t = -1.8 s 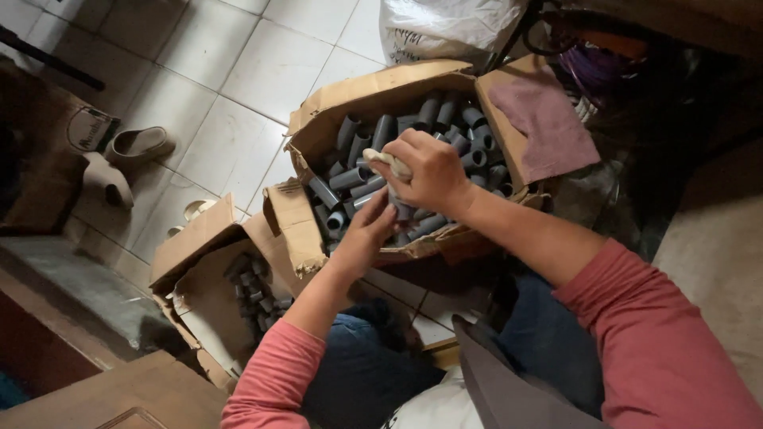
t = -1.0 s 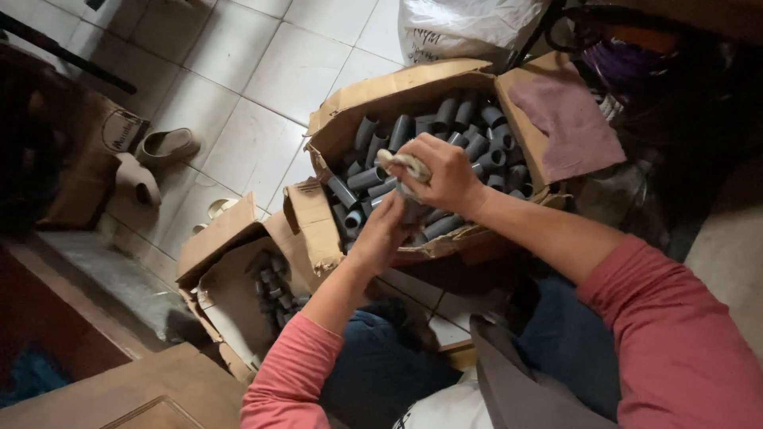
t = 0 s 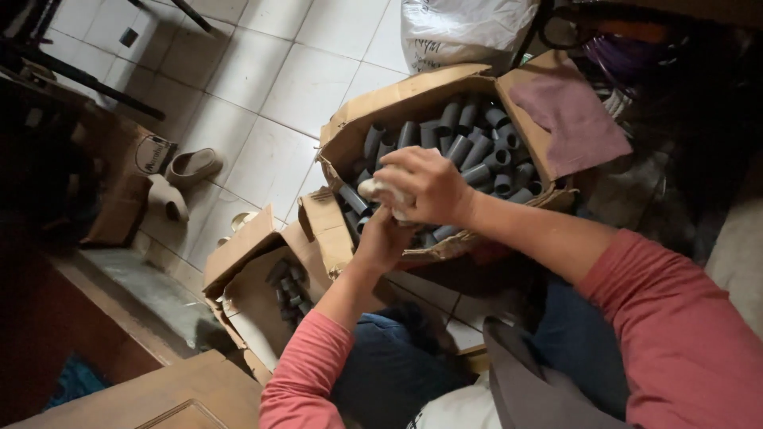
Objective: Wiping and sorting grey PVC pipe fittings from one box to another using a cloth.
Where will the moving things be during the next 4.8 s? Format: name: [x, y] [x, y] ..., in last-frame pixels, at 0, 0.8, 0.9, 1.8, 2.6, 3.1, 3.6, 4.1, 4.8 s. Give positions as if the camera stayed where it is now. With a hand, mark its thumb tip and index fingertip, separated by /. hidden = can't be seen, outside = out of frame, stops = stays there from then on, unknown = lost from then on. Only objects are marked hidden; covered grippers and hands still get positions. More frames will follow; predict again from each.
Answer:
cream and pink cloth: [384, 194] [494, 172] [491, 173] [487, 171] [397, 196] [400, 194] [408, 172] [421, 149] [406, 206]
grey PVC pipe fitting: [405, 194] [395, 163] [406, 160] stops
grey PVC pipe fitting: hidden hidden hidden hidden hidden hidden [391, 184] [406, 193] hidden
left hand: [399, 197]/[407, 189] [381, 189]/[383, 176] [389, 191]/[385, 175] [401, 206]/[387, 178] [406, 211]/[405, 205] [409, 214]/[404, 183] [401, 204]/[401, 177] [402, 212]/[407, 187] [423, 223]/[422, 212]
right hand: [380, 193]/[377, 176] [479, 135]/[492, 136] [480, 135]/[491, 137] [491, 147]/[497, 143] [383, 198]/[380, 175] [392, 171]/[386, 164] [413, 150]/[416, 135] [418, 129]/[412, 128] [391, 209]/[392, 184]

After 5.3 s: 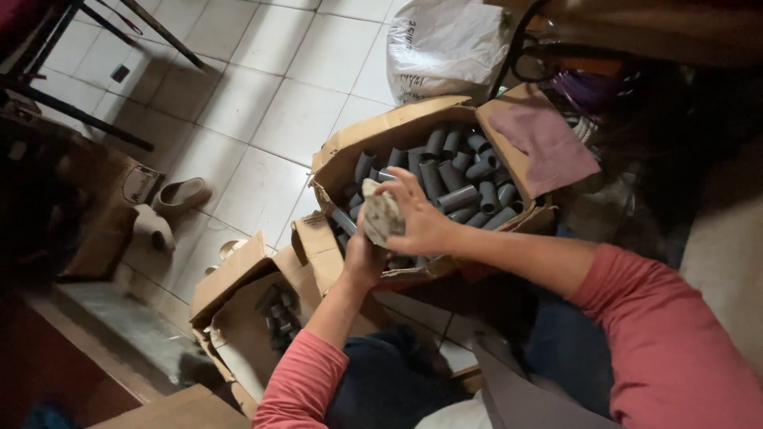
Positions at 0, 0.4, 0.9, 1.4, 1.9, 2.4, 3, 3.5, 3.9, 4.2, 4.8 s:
cream and pink cloth: [381, 217] [364, 236] [383, 217] [361, 231] [365, 221] [371, 215] [490, 191] [466, 164] [466, 168] [443, 201] [398, 234]
grey PVC pipe fitting: hidden hidden [403, 207] [412, 217] [412, 210] [410, 210] [426, 151] stops
grey PVC pipe fitting: hidden hidden hidden hidden hidden hidden hidden hidden hidden [361, 207] [382, 204]
left hand: [373, 213]/[388, 214] [349, 208]/[375, 197] [365, 211]/[369, 194] [387, 217]/[391, 215] [371, 206]/[383, 199] [369, 205]/[382, 205] [370, 213]/[371, 197] [420, 262]/[416, 242] [404, 245]/[398, 224] [358, 212]/[363, 196] [383, 207]/[377, 202]
right hand: [388, 239]/[376, 192] [374, 237]/[355, 218] [381, 203]/[370, 195] [367, 219]/[346, 213] [372, 211]/[353, 203] [379, 208]/[361, 203] [464, 167]/[468, 158] [456, 138]/[458, 144] [456, 147]/[461, 148] [423, 181]/[415, 173] [384, 209]/[373, 204]

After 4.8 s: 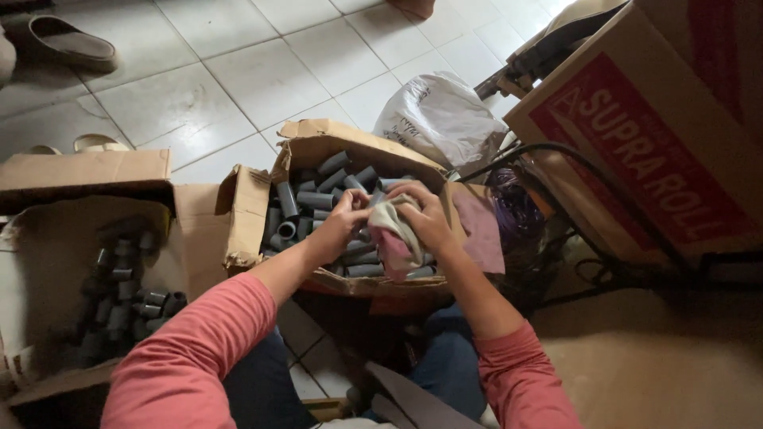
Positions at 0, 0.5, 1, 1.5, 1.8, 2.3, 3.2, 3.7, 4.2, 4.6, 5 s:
cream and pink cloth: [393, 234] [371, 218] [367, 212] [381, 229] [399, 230] [421, 214] [424, 266] [445, 270] [446, 261] [422, 198] [405, 189]
grey PVC pipe fitting: [371, 203] [364, 214] [357, 225] hidden hidden hidden [449, 211] [449, 211] hidden hidden hidden
grey PVC pipe fitting: hidden hidden hidden hidden hidden hidden hidden hidden [406, 238] [363, 217] [368, 218]
left hand: [374, 206]/[366, 198] [362, 188]/[378, 192] [364, 183]/[383, 199] [386, 204]/[388, 210] [383, 199]/[383, 192] [364, 189]/[377, 197] [353, 177]/[358, 168] [371, 189]/[374, 170] [387, 197]/[400, 199] [355, 184]/[374, 189] [347, 176]/[378, 190]
right hand: [396, 206]/[387, 197] [384, 190]/[386, 187] [375, 192]/[374, 193] [383, 222]/[395, 216] [413, 227]/[415, 221] [430, 209]/[436, 203] [424, 249]/[424, 250] [414, 249]/[413, 250] [435, 235]/[421, 223] [432, 181]/[438, 175] [409, 184]/[409, 187]

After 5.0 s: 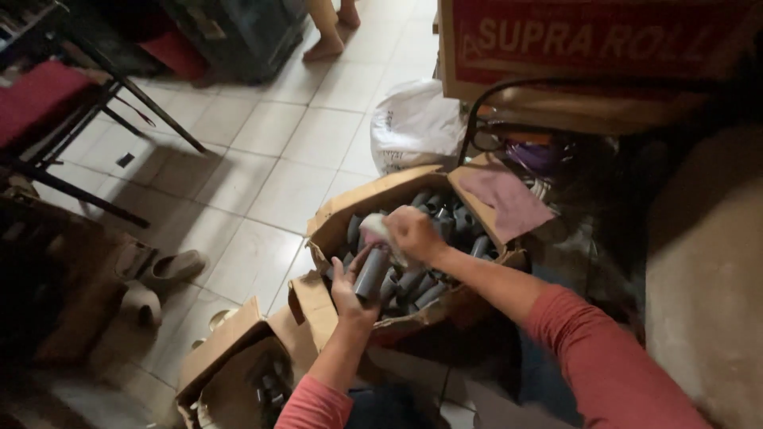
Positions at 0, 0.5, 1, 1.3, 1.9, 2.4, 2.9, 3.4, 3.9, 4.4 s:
cream and pink cloth: [381, 234] [367, 255] [364, 272] [352, 305] [373, 250] [346, 287] [355, 290] [356, 288] [358, 291] [369, 274]
left hand: [333, 257]/[367, 246] [331, 258]/[367, 246] [352, 262]/[359, 261] [367, 255]/[369, 249] [341, 247]/[357, 243] [339, 256]/[366, 246] [334, 262]/[365, 255] [328, 266]/[370, 251] [329, 265]/[369, 245] [331, 270]/[370, 256]
right hand: [380, 228]/[385, 229] [365, 251]/[371, 249] [362, 269]/[363, 258] [352, 300]/[348, 289] [364, 256]/[376, 230] [348, 296]/[351, 279] [354, 284]/[359, 282] [358, 278]/[362, 274] [358, 287]/[360, 278] [363, 261]/[371, 248]

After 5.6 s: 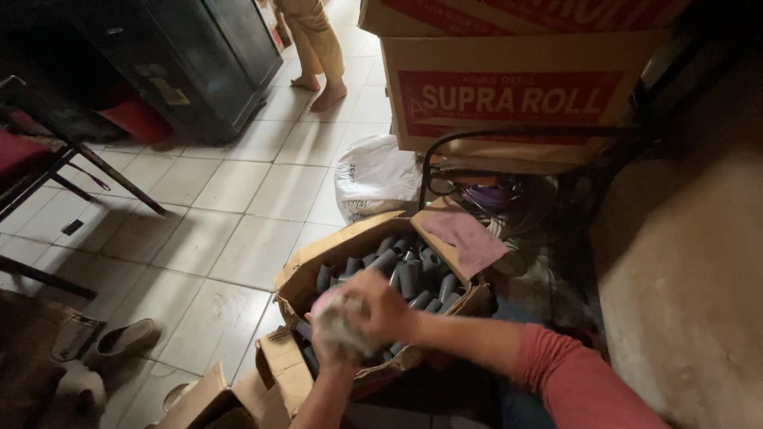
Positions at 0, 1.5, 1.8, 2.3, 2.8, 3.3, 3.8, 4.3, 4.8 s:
cream and pink cloth: [341, 322] [333, 338] [340, 307] [338, 314] [345, 302] [350, 298] [348, 307] [350, 298] [360, 276]
left hand: [309, 311]/[346, 289] [305, 320]/[342, 305] [306, 321]/[343, 307] [307, 317]/[342, 304] [307, 314]/[343, 309] [313, 312]/[347, 304] [314, 312]/[346, 302] [313, 313]/[349, 305] [303, 314]/[335, 300]
right hand: [339, 308]/[340, 299] [332, 337]/[332, 324] [337, 300]/[336, 294] [335, 303]/[342, 298] [340, 293]/[348, 288] [343, 288]/[352, 283] [341, 296]/[347, 291] [343, 287]/[351, 282] [360, 262]/[364, 256]

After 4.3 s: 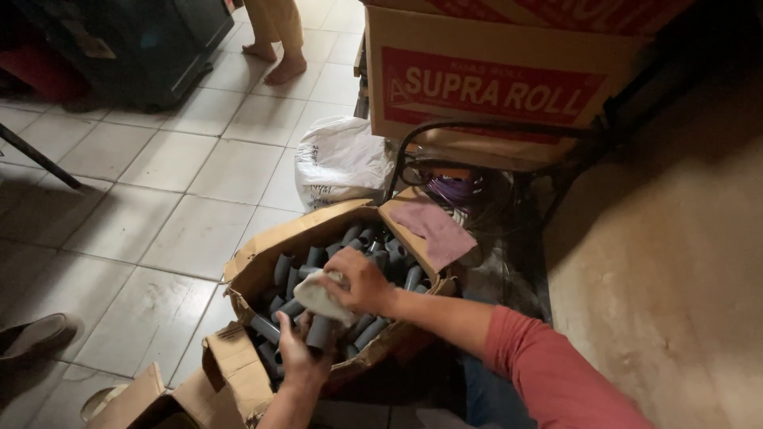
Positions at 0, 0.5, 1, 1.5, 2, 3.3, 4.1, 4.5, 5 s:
cream and pink cloth: [323, 297] [331, 272] [415, 276] [412, 294] [416, 295] [313, 308] [278, 321] [288, 318] [323, 331]
grey PVC pipe fitting: [320, 330] [311, 316] [313, 315] [316, 303] stops
grey PVC pipe fitting: hidden hidden hidden hidden hidden [322, 326] [309, 337] [316, 334] [326, 336]
left hand: [275, 311]/[315, 302] [263, 311]/[299, 296] [260, 309]/[285, 294] [262, 306]/[284, 291] [261, 308]/[281, 294] [292, 298]/[312, 285] [285, 304]/[300, 292] [296, 304]/[308, 291] [303, 308]/[309, 293]
right hand: [316, 285]/[324, 279] [331, 256]/[336, 250] [397, 259]/[396, 254] [392, 279]/[401, 262] [400, 280]/[407, 274] [296, 293]/[302, 293] [265, 312]/[273, 312] [274, 309]/[284, 309] [300, 317]/[302, 300]

